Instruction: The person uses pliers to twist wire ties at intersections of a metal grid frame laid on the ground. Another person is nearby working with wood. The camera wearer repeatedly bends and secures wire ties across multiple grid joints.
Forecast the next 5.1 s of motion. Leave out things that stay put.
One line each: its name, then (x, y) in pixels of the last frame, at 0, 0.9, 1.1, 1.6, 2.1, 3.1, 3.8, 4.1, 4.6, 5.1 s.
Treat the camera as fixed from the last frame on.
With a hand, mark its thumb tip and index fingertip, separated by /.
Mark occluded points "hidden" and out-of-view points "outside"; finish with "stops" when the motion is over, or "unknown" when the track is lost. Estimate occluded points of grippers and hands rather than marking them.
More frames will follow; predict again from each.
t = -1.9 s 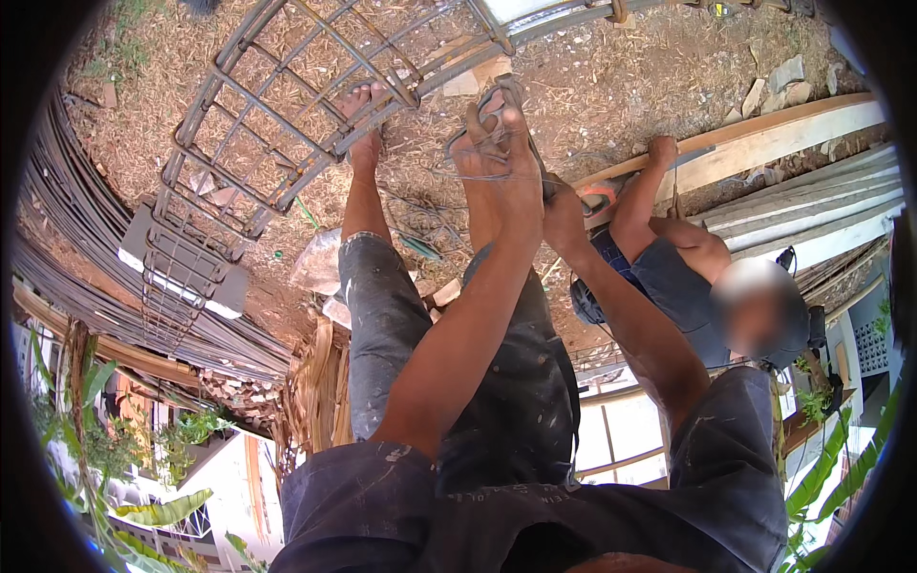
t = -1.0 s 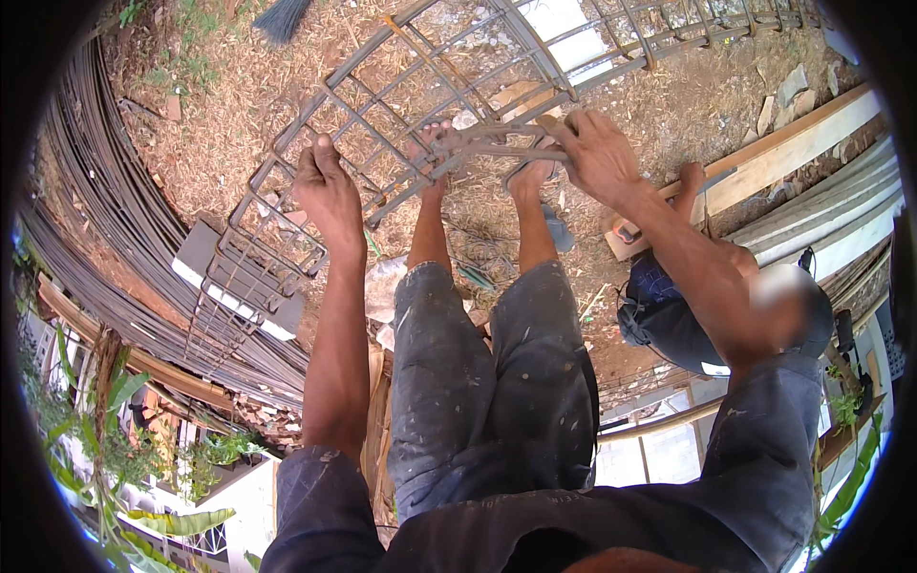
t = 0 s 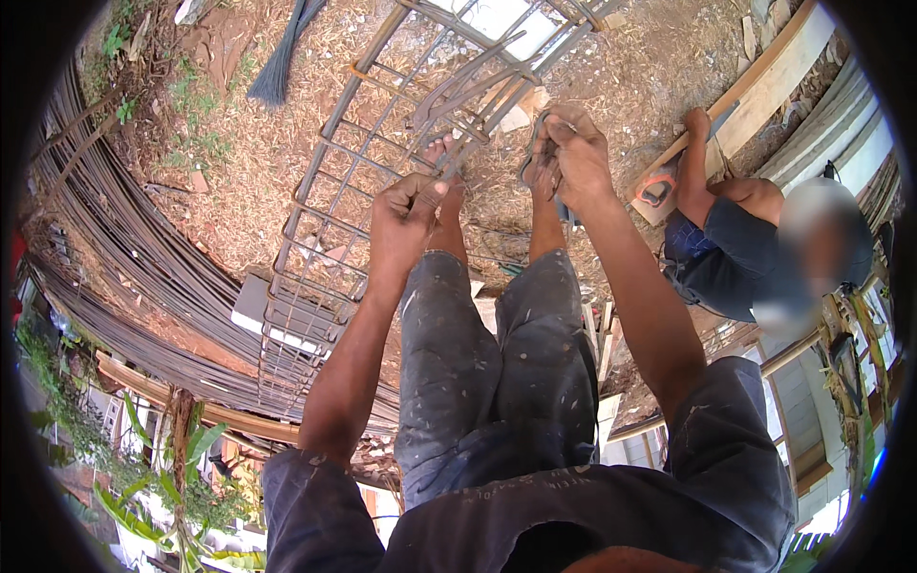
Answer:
thin length of tie wire: (490, 152) (592, 97) (594, 55) (564, 13) (560, 8) (552, 30) (561, 29) (586, 29) (583, 48) (575, 47)
left hand: (446, 185)/(447, 198) (598, 58)/(561, 43) outside outside outside (535, 44)/(532, 39) (534, 28)/(524, 23) (585, 20)/(578, 41) (602, 59)/(600, 61) (584, 37)/(581, 50)
right hand: (546, 123)/(545, 108) (583, 136)/(579, 127) (589, 90)/(583, 82) (575, 41)/(565, 31) (570, 35)/(566, 45) (568, 43)/(570, 31) (575, 36)/(577, 35) (569, 46)/(578, 37) (588, 44)/(586, 46) (595, 44)/(586, 33)

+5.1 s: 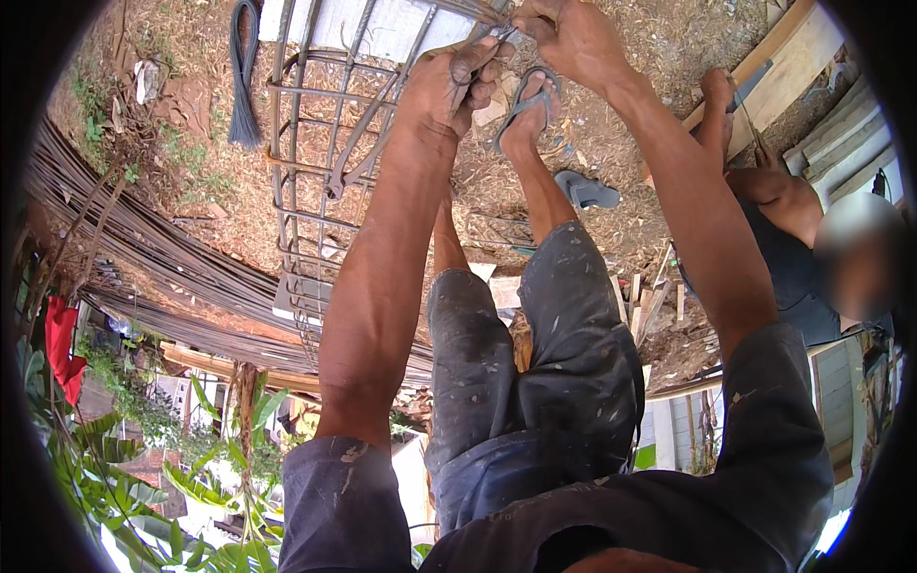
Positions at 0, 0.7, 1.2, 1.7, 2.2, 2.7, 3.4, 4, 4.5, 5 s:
long steel pliers (tie-wire nippers): (361, 140) (383, 137) (392, 142) (625, 49) (620, 117) (582, 79) (578, 65) (570, 68) (560, 49) (555, 91)
thin length of tie wire: (494, 49) (503, 32) (516, 40) (512, 46) (514, 45) (509, 48) (519, 52) (521, 51) (512, 57) (509, 105)
left hand: (494, 39)/(504, 50) (386, 135)/(370, 93) (453, 169)/(474, 129) (509, 53)/(520, 63) (530, 57)/(519, 62) (510, 63)/(500, 64) (534, 62)/(537, 62) (538, 65)/(540, 57) (547, 59)/(525, 50) (468, 79)/(505, 84)
right hand: (532, 30)/(521, 15) (525, 33)/(503, 36) (500, 169)/(491, 105) (603, 99)/(601, 76) (613, 123)/(595, 124) (576, 61)/(560, 71) (613, 132)/(589, 60) (611, 124)/(608, 79) (593, 81)/(585, 50) (577, 121)/(560, 146)

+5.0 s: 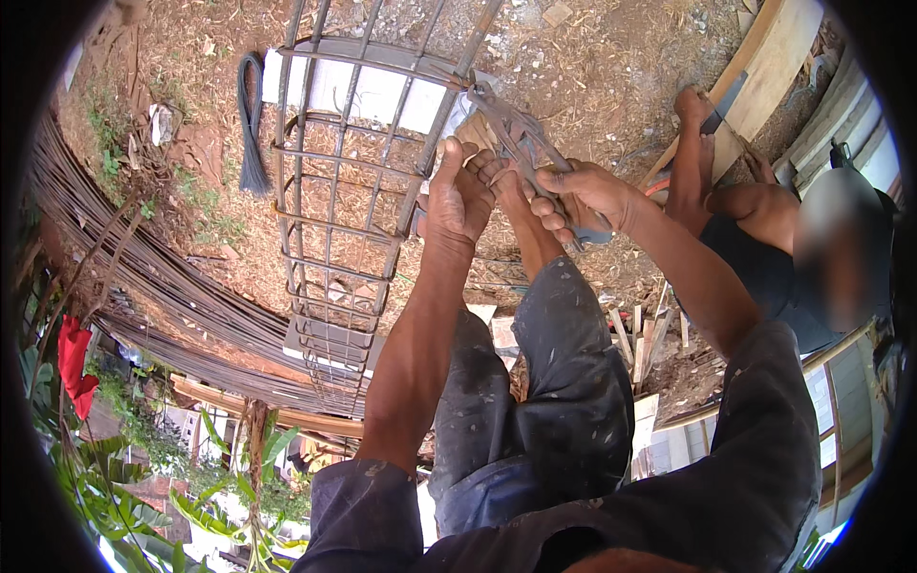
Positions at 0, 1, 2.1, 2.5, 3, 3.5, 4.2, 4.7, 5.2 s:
long steel pliers (tie-wire nippers): (521, 143) (524, 155) (513, 139) (507, 162) (461, 143) (408, 69) (405, 117) stops
thin length of tie wire: (480, 160) (537, 162) (454, 147) (456, 144) (418, 308) (358, 311) (396, 284) (506, 222) outside
left hand: (442, 140)/(481, 138) (534, 115)/(545, 129) (479, 147)/(446, 140) (459, 142)/(453, 158) (434, 302)/(439, 295) (390, 317)/(392, 301) (373, 266)/(384, 252) (453, 137)/(468, 132) outside
right hand: (543, 169)/(530, 193) (547, 204)/(550, 212) (536, 187)/(560, 200) (511, 212)/(519, 215) (500, 186)/(504, 139) (409, 122)/(450, 80) (416, 276)/(421, 262) (513, 255)/(502, 228) (555, 32)/(545, 28)

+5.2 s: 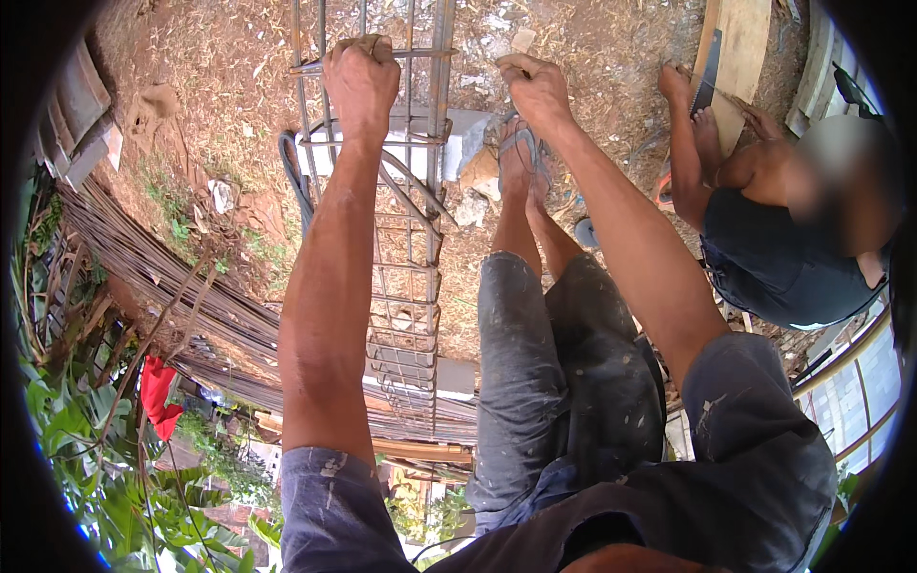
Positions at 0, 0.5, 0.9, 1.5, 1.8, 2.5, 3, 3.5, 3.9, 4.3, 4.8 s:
long steel pliers (tie-wire nippers): (410, 189) (410, 189) (410, 189) (410, 189) (410, 189) (410, 189) (410, 189) (410, 189) (410, 189) (403, 183) (482, 59)
thin length of tie wire: (447, 57) (430, 40) (433, 36) (446, 49) (444, 55) (451, 39) (439, 45) (431, 47) (432, 59) (443, 57) (443, 57)
left hand: (387, 37)/(382, 41) (400, 10)/(406, 16) (420, 36)/(425, 39) (429, 103)/(437, 88) (437, 97)/(451, 79) (447, 62)/(449, 75) (448, 72)/(444, 78) (452, 75)/(446, 75) (446, 74)/(440, 72) (419, 173)/(394, 183) (390, 88)/(416, 93)
right hand: (504, 70)/(499, 67) (463, 61)/(458, 52) (467, 61)/(453, 62) (462, 74)/(459, 57) (454, 72)/(461, 60) (453, 85)/(464, 68) (463, 68)/(469, 75) (468, 58)/(471, 60) (484, 80)/(482, 102) (561, 188)/(558, 198) (510, 123)/(521, 85)

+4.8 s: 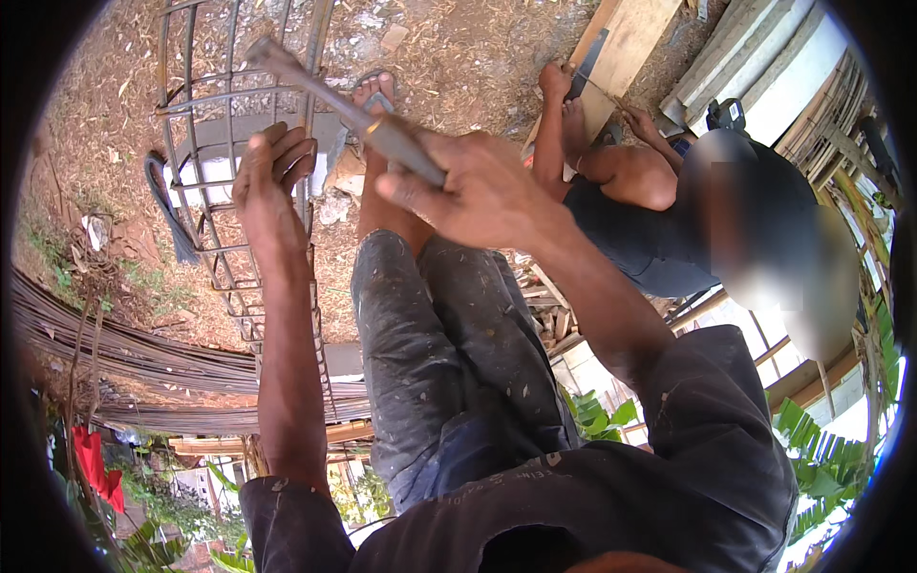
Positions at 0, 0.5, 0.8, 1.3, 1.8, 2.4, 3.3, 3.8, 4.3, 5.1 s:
long steel pliers (tie-wire nippers): (351, 115) (387, 76) (391, 77) (401, 126) (370, 136) (372, 133) (409, 103) (402, 82) (301, 147) (386, 124)
thin length of tie wire: (314, 115) (358, 117) (347, 102) (345, 101) (350, 101) (382, 123) (367, 98) (365, 93) (312, 120) (367, 115)
left hand: (257, 140)/(281, 130) (336, 93)/(344, 81) (340, 94)/(347, 83) (356, 83)/(373, 87) (358, 83)/(370, 91) (355, 97)/(388, 105) (383, 75)/(377, 81) (376, 57)/(375, 71) (289, 98)/(351, 111) (385, 102)/(401, 107)
right hand: (380, 188)/(389, 133) (460, 104)/(425, 53) (476, 93)/(421, 46) (416, 139)/(413, 132) (383, 190)/(400, 165) (396, 157)/(376, 161) (455, 169)/(458, 106) (435, 103)/(433, 89) (304, 138)/(279, 170) (422, 190)/(434, 167)

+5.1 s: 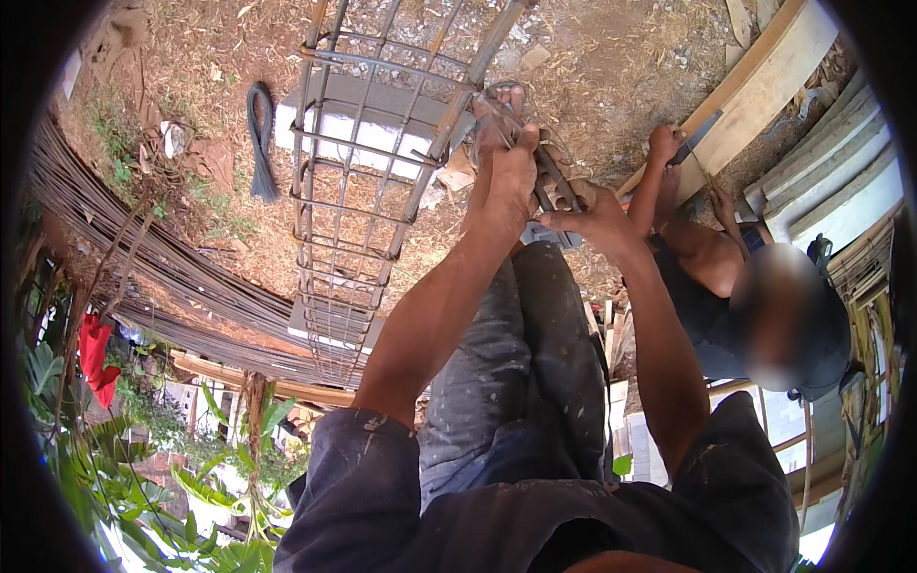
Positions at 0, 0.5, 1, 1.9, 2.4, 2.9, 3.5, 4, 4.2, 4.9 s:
long steel pliers (tie-wire nippers): (533, 150) (519, 136) (512, 208) (499, 58) (398, 39) (423, 28) stops
thin length of tie wire: (513, 132) (516, 147) (457, 193) (441, 275) (383, 223) (510, 114) outside (550, 14) (517, 68) (517, 105)
left hand: (532, 126)/(542, 134) (539, 125)/(526, 148) (480, 180)/(471, 194) (432, 249)/(442, 258) (363, 185)/(372, 193) (479, 70)/(486, 72) outside outside outside outside
right hand: (542, 218)/(554, 199) (517, 212)/(526, 192) (497, 269)/(501, 276) (509, 109)/(539, 77) (408, 93)/(441, 78) (541, 115)/(517, 131) (628, 18)/(621, 14) (567, 31)/(566, 20) (537, 63)/(535, 52) (532, 104)/(525, 97)

